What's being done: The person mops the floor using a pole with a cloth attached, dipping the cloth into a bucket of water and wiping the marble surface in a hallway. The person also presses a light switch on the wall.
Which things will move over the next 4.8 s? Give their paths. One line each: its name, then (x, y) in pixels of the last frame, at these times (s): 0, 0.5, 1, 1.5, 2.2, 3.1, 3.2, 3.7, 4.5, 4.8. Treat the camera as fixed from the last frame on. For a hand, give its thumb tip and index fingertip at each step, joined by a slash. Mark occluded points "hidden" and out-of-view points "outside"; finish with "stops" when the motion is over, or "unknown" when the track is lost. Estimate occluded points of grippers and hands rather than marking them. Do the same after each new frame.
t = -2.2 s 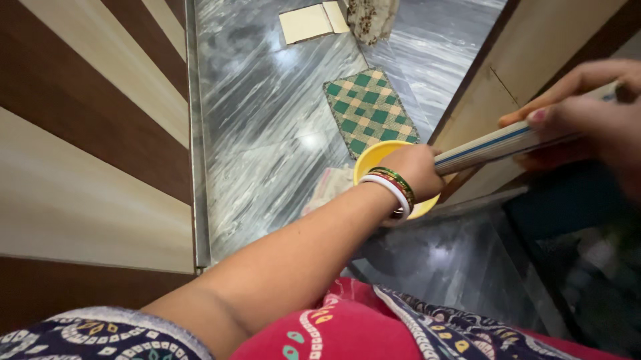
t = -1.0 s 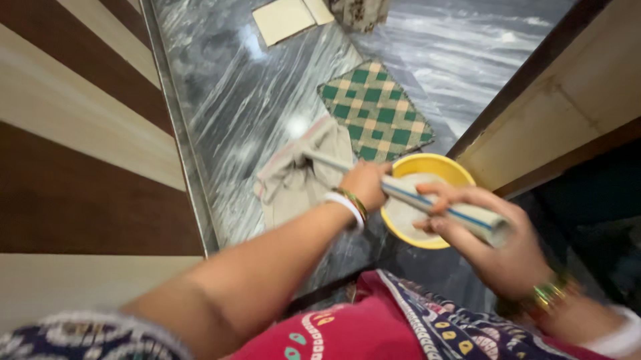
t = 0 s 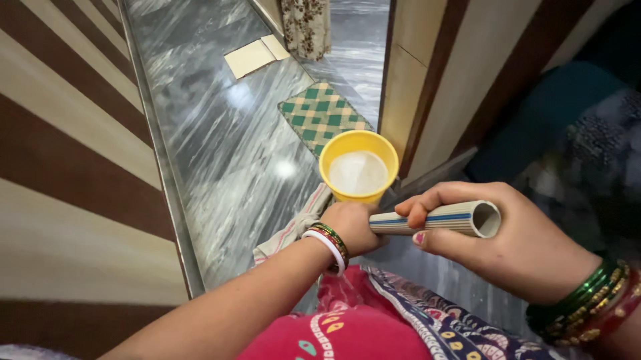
blue-striped mop pole with cloth: (381, 223) (390, 225) (304, 171) (304, 147) (322, 110) (330, 112) (323, 107) (248, 186) (249, 222) (321, 212)
left hand: (385, 238)/(374, 224) (385, 234)/(375, 224) (308, 190)/(298, 182) (317, 167)/(300, 167) (331, 131)/(325, 132) (342, 137)/(333, 137) (335, 136)/(328, 135) (256, 205)/(251, 201) (267, 228)/(256, 225) (320, 220)/(311, 214)
right hand: (419, 236)/(420, 228) (451, 235)/(442, 228) (329, 157)/(321, 151) (331, 126)/(316, 119) (345, 46)/(335, 51) (328, 55)/(323, 59) (319, 38)/(313, 43) (271, 130)/(261, 132) (256, 191)/(249, 183) (356, 184)/(341, 173)

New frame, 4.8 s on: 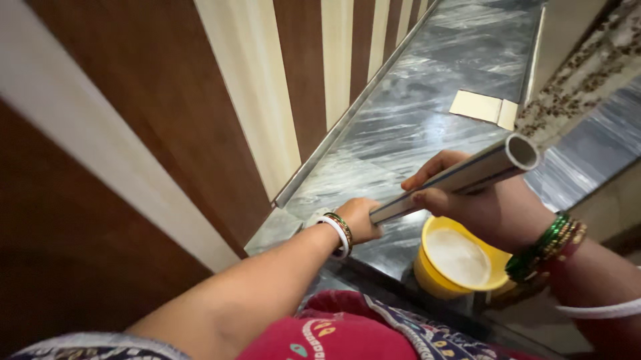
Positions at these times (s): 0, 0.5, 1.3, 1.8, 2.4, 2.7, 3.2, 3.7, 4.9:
blue-striped mop pole with cloth: (383, 213) (339, 318) hidden hidden hidden hidden hidden outside outside
left hand: (379, 229)/(379, 220) (356, 346)/(352, 316) unknown
right hand: (411, 197)/(412, 187) (322, 321)/(316, 304) unknown

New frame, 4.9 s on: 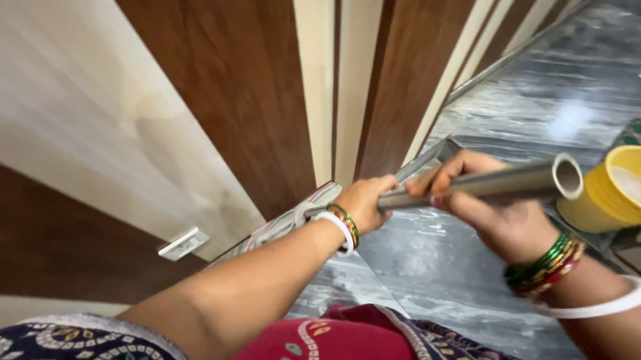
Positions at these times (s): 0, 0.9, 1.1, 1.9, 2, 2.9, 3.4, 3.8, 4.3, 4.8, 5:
blue-striped mop pole with cloth: (390, 201) outside outside (361, 278) (353, 278) outside outside outside outside outside outside
left hand: (393, 209)/(397, 187) outside (296, 352)/(303, 350) (374, 292)/(367, 271) (364, 293)/(359, 273) outside outside outside outside outside outside
right hand: (443, 197)/(443, 195) outside outside (414, 325)/(420, 313) (400, 328)/(407, 318) outside outside outside outside unknown

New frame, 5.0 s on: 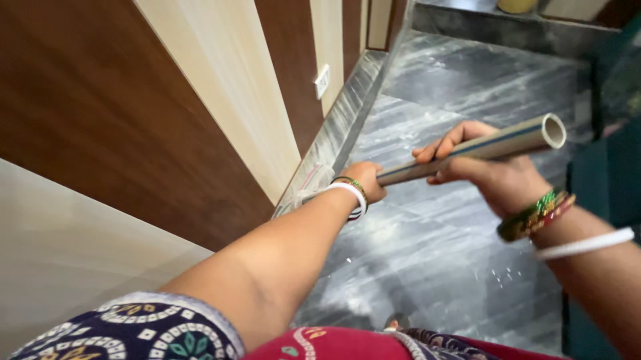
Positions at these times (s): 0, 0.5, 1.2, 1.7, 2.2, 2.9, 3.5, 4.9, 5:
blue-striped mop pole with cloth: (389, 176) (349, 252) outside outside outside outside outside outside outside
left hand: (381, 191)/(381, 183) (347, 261)/(345, 252) outside outside outside outside outside outside outside
right hand: (437, 173)/(442, 159) (416, 260)/(413, 249) outside outside outside outside outside unknown

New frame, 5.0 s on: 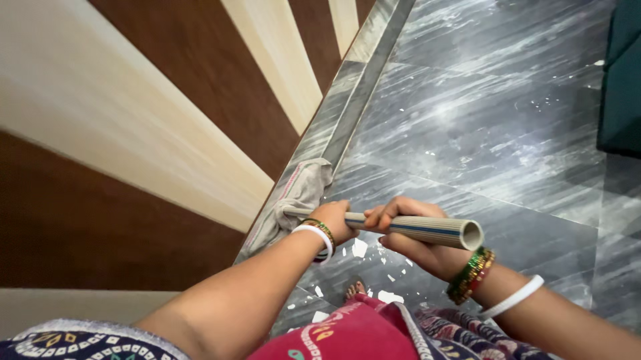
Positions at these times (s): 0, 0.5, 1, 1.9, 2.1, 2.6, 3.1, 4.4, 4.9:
blue-striped mop pole with cloth: (355, 220) (347, 211) (349, 243) (322, 317) (308, 332) outside outside outside outside
left hand: (356, 234)/(346, 217) (344, 222)/(339, 209) (341, 250)/(340, 239) (314, 310)/(315, 296) (302, 321)/(306, 304) outside outside outside outside
right hand: (384, 240)/(384, 231) (374, 228)/(375, 221) (381, 268)/(380, 260) outside outside outside outside outside outside

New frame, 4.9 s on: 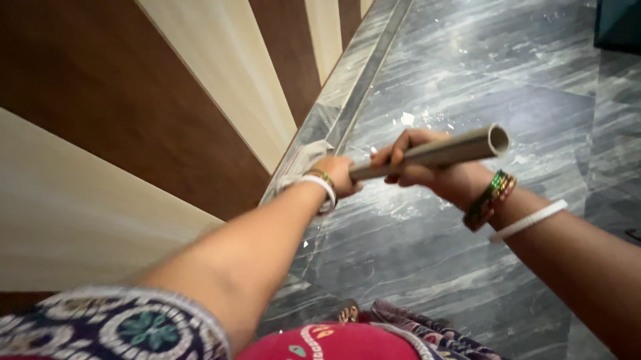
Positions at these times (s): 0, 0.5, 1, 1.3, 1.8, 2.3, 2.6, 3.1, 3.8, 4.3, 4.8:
blue-striped mop pole with cloth: (362, 173) (350, 203) (389, 101) (416, 42) outside outside outside outside outside outside outside
left hand: (360, 189)/(350, 176) (342, 210)/(345, 202) (376, 121)/(382, 119) (397, 70)/(401, 66) (428, 32)/(431, 31) outside outside outside outside outside outside
right hand: (393, 176)/(395, 165) (390, 217)/(388, 205) (429, 78)/(433, 70) (458, 20)/(455, 8) outside outside outside outside outside outside outside

